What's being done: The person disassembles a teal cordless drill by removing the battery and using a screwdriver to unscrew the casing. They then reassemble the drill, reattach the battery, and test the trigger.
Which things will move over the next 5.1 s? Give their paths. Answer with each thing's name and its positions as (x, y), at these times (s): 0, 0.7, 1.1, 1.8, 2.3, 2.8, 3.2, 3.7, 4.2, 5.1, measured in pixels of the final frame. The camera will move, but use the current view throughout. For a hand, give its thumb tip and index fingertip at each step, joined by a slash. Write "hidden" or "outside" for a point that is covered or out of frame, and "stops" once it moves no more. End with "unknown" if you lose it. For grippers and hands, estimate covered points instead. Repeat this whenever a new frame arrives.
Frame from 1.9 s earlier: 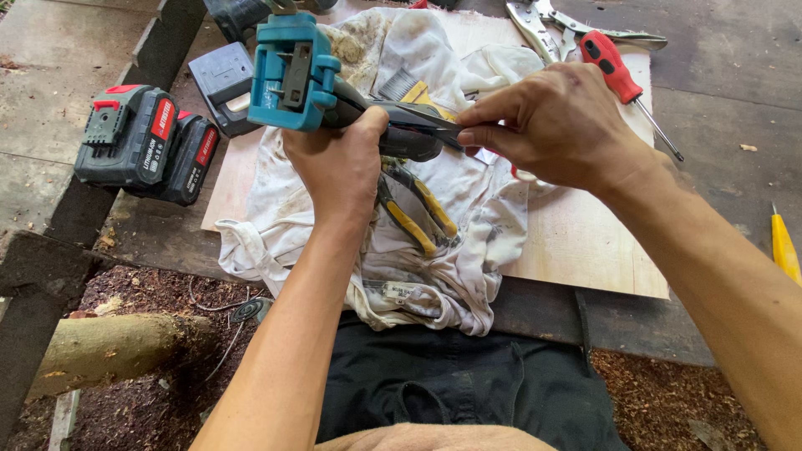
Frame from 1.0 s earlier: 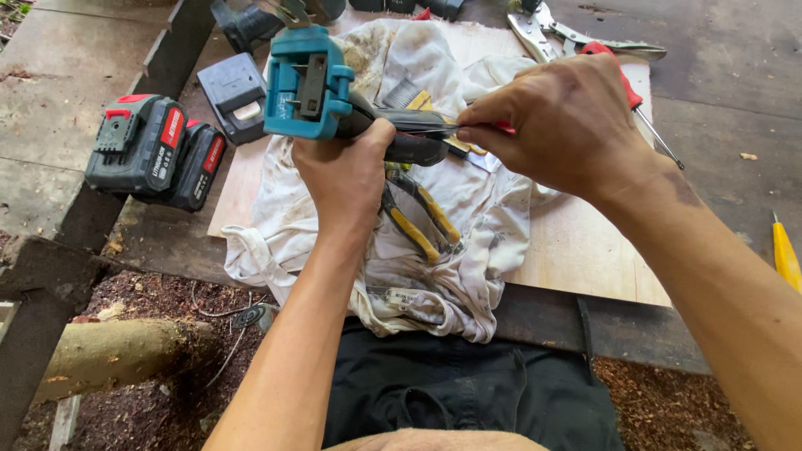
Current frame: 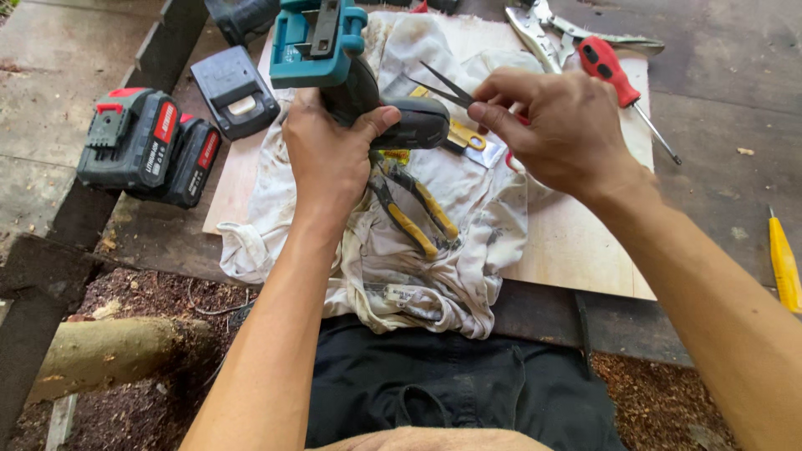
red-handled scissors: (476, 104) (465, 103) (458, 104) (459, 106) (457, 109) (455, 108) (448, 108) (448, 108) (456, 113) (499, 122)
left hand: (395, 113)/(352, 84) (386, 109)/(352, 73) (387, 109)/(353, 74) (383, 115)/(353, 82) (382, 117)/(352, 85) (380, 120)/(356, 94) (381, 123)/(363, 100) (383, 130)/(361, 104) (385, 125)/(364, 105) (386, 124)/(363, 101)
right hand: (479, 112)/(480, 108) (473, 106)/(473, 106) (453, 116)/(466, 105) (466, 116)/(465, 99) (461, 116)/(462, 99) (457, 113)/(464, 98) (449, 117)/(458, 106) (450, 117)/(452, 102) (462, 121)/(464, 104) (411, 147)/(416, 92)

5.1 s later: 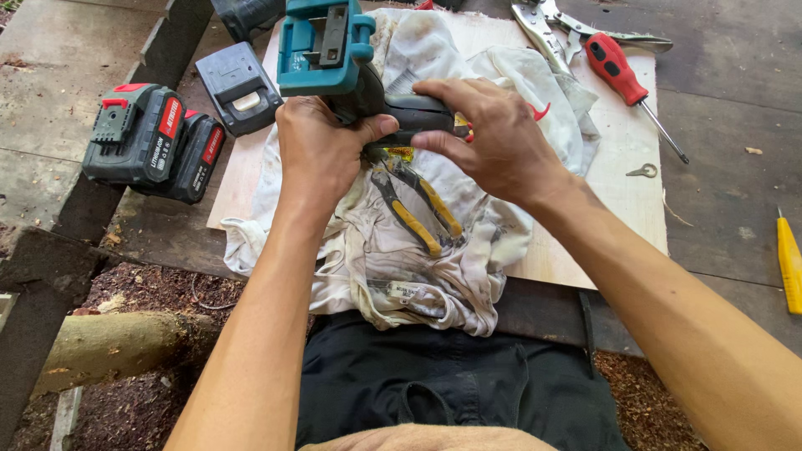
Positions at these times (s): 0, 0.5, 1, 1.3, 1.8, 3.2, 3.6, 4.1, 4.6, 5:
teal cordless drill: (352, 83) (356, 89) (362, 97) (363, 99) (372, 106) (356, 99) (361, 98) (354, 86) (355, 89) (348, 90)
red-handled scissors: (529, 114) (529, 114) (529, 114) (529, 114) (529, 114) (491, 107) (486, 114) (483, 102) (474, 109) (467, 110)
left hand: (391, 121)/(369, 98) (397, 126)/(373, 100) (406, 137)/(387, 111) (405, 140)/(386, 114) (409, 143)/(389, 116) (392, 135)/(373, 107) (391, 133)/(378, 104) (378, 117)/(372, 84) (382, 120)/(368, 92) (369, 100)/(365, 85)
right hand: (416, 145)/(421, 89) (409, 146)/(423, 94) (391, 150)/(404, 106) (403, 154)/(410, 104) (396, 157)/(416, 112) (487, 127)/(499, 109) (486, 127)/(499, 111) (482, 110)/(490, 94) (474, 115)/(477, 99) (467, 117)/(470, 104)

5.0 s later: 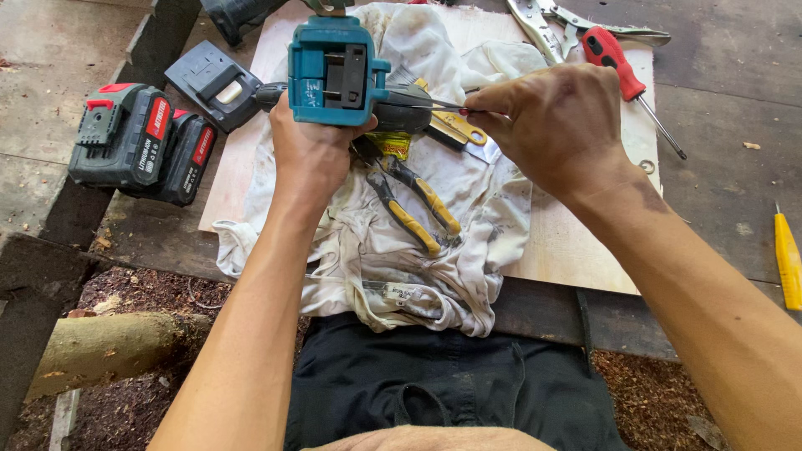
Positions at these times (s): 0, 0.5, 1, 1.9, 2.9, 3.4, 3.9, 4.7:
red-handled scissors: (464, 109) (471, 105) (463, 99) (464, 108) (463, 100) (466, 102) (465, 99) (517, 133)
left hand: (365, 98)/(361, 83) (373, 109)/(358, 84) (374, 111)/(361, 84) (383, 108)/(363, 76) (375, 110)/(356, 82) stops
right hand: (465, 114)/(467, 101) (469, 108)/(474, 93) (467, 103)/(471, 92) (469, 114)/(472, 100) (467, 106)/(469, 92) (471, 104)/(473, 88) (470, 106)/(473, 90) (399, 128)/(407, 81)

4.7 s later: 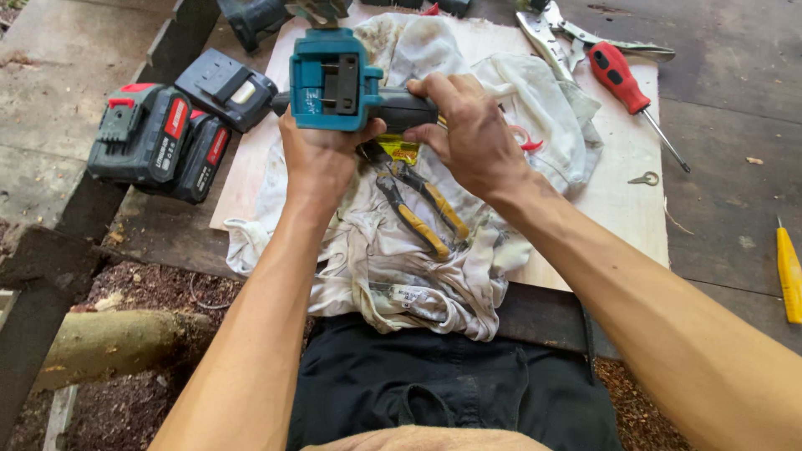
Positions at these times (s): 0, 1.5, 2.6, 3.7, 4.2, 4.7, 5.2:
teal cordless drill: (347, 94) (367, 128) (373, 139) (369, 118) (367, 125) (352, 98) (357, 105)
left hand: (378, 118)/(361, 90) (374, 140)/(397, 162) (393, 130)/(389, 137) (344, 67)/(378, 100) (348, 77)/(387, 108) (318, 68)/(349, 60) (300, 47)/(342, 42)
right hand: (406, 134)/(415, 89) (432, 103)/(416, 108) (448, 111)/(413, 128) (402, 117)/(405, 118) (398, 132)/(401, 121) (371, 127)/(403, 93) (360, 135)/(388, 70)

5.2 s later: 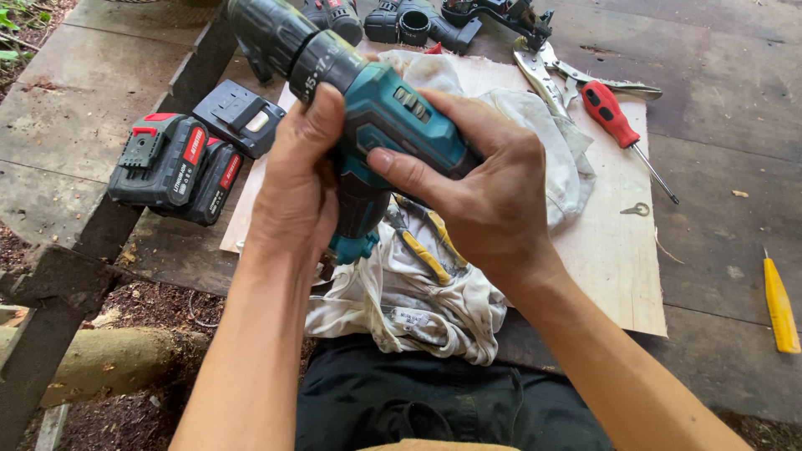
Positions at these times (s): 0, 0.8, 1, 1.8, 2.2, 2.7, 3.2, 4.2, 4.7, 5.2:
teal cordless drill: (376, 135) (384, 157) (376, 170) (379, 157) (394, 168) (396, 159) (400, 160) (396, 155) (400, 151) (434, 147)
left hand: (329, 86)/(364, 78) (398, 103)/(395, 71) (409, 103)/(407, 99) (333, 76)/(362, 82) (366, 87)/(377, 106) (372, 85)/(374, 113) (376, 87)/(375, 108) (373, 93)/(378, 75) (367, 95)/(381, 70) (408, 136)/(410, 159)
right hand: (378, 163)/(404, 105) (405, 155)/(416, 131) (412, 150)/(410, 153) (444, 119)/(395, 152) (395, 167)/(368, 188) (407, 144)/(379, 187) (391, 166)/(381, 186) (410, 148)/(391, 181) (426, 138)/(403, 174) (437, 137)/(414, 167)

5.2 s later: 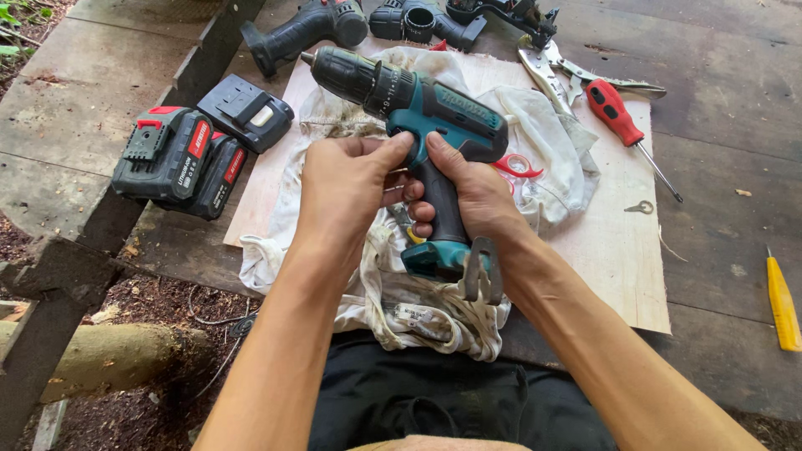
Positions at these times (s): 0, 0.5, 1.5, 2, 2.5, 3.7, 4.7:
teal cordless drill: (432, 143) (440, 135) (444, 132) (445, 137) (443, 130) (445, 142) (434, 141)
left hand: (406, 131)/(407, 154) (409, 139)/(417, 150) (414, 127)/(415, 156) (414, 113)/(422, 146) (425, 122)/(419, 139) (362, 110)/(393, 109) (401, 75)/(424, 98)
right hand: (435, 132)/(411, 163) (434, 138)/(418, 160) (441, 137)/(422, 161) (441, 144)/(425, 169) (441, 142)/(428, 155) (421, 166)/(426, 175) (405, 165)/(417, 173)

